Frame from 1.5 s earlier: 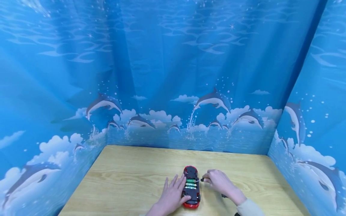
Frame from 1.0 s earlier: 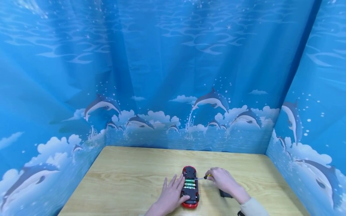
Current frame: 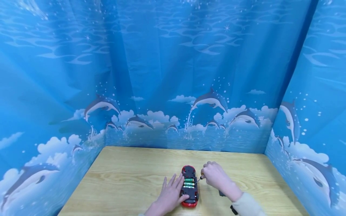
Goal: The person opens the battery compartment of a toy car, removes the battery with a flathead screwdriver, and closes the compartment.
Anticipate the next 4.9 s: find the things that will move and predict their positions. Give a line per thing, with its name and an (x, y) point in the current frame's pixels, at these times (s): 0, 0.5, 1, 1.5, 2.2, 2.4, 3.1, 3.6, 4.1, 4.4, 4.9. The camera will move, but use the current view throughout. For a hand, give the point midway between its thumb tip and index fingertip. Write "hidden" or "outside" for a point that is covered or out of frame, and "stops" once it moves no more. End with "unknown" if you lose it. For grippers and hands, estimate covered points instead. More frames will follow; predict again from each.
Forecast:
right hand: (203, 177) (203, 177) (205, 177) (207, 178) (203, 180) (202, 179) (202, 180) (204, 181) (206, 181) stops

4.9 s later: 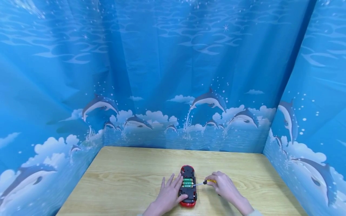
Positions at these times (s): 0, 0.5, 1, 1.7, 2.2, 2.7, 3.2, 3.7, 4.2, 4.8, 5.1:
yellow-handled screwdriver: (207, 182) (210, 180) (218, 171) (230, 169) (233, 175) (234, 177) stops
right hand: (206, 182) (208, 181) (216, 170) (231, 169) (234, 176) (235, 175) (233, 169) (218, 163) (199, 169) (190, 179) (191, 180)

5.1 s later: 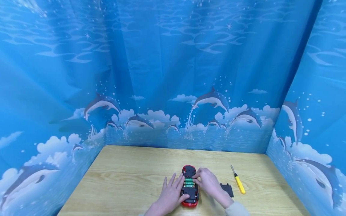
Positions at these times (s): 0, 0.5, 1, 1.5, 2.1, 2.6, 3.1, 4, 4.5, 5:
green AA battery: (189, 179) (189, 179) (189, 178) (193, 171) (203, 167) (206, 165) (205, 172) stops
right hand: (192, 180) (192, 181) (192, 179) (193, 171) (202, 162) (205, 161) (203, 168) (207, 162) (202, 160) (192, 171)

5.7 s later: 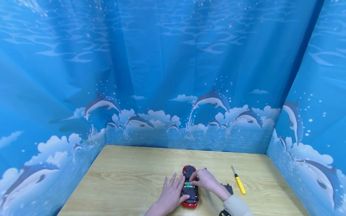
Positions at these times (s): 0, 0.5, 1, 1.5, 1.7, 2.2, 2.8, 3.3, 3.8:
green AA battery: (189, 183) (188, 183) (189, 183) (191, 174) (194, 170) (202, 168) (212, 168) (213, 172) (214, 174)
right hand: (190, 183) (189, 184) (188, 185) (189, 176) (190, 172) (199, 165) (211, 167) (211, 170) (212, 170)

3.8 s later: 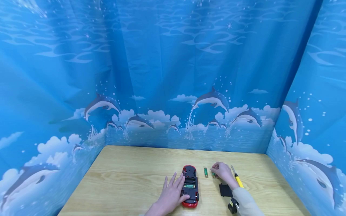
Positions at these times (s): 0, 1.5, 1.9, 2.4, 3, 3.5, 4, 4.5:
green AA battery: (190, 186) (190, 186) (190, 186) (188, 186) (189, 186) (195, 177) (211, 165) (223, 167)
right hand: (212, 170) (196, 165) (187, 178) (187, 188) (189, 188) (193, 177) (209, 165) (221, 169)

